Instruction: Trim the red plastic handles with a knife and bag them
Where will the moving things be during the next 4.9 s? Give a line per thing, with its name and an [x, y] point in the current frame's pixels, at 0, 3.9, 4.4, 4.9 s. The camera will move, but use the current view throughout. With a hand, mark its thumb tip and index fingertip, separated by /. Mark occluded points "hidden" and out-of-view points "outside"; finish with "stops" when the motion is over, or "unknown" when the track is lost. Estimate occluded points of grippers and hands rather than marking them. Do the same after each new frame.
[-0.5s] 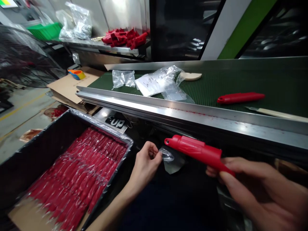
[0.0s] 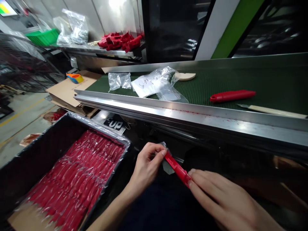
red plastic handle: [232, 96] hidden hidden [179, 164]

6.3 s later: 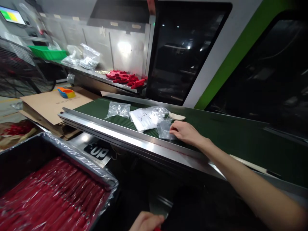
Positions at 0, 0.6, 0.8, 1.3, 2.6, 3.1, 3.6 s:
red plastic handle: hidden [138, 212] [158, 230] outside hidden outside outside
small clear plastic bag: [166, 130] [180, 143] [172, 192] outside [191, 215] [174, 188] [170, 207]
right hand: [168, 132]/[172, 132] [183, 132]/[180, 134] [174, 178]/[173, 183] outside unknown

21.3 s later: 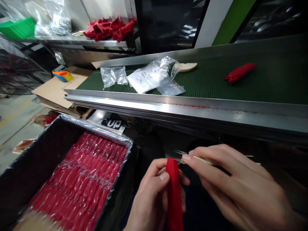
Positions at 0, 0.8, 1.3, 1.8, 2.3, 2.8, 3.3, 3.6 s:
red plastic handle: [175, 196] [165, 182] [161, 169] [163, 171] [169, 189] [167, 189] stops
craft knife with pale handle: [214, 164] [206, 187] [209, 185] [212, 184] [216, 159] [215, 158] [208, 160] [208, 161]
left hand: [167, 171]/[179, 169] [161, 156]/[168, 152] [155, 145]/[160, 140] [156, 147]/[162, 143] [188, 179]/[175, 164] [183, 180]/[175, 166] [172, 175]/[180, 168] [171, 175]/[179, 165]
right hand: [203, 169]/[183, 160] [197, 193]/[175, 186] unknown

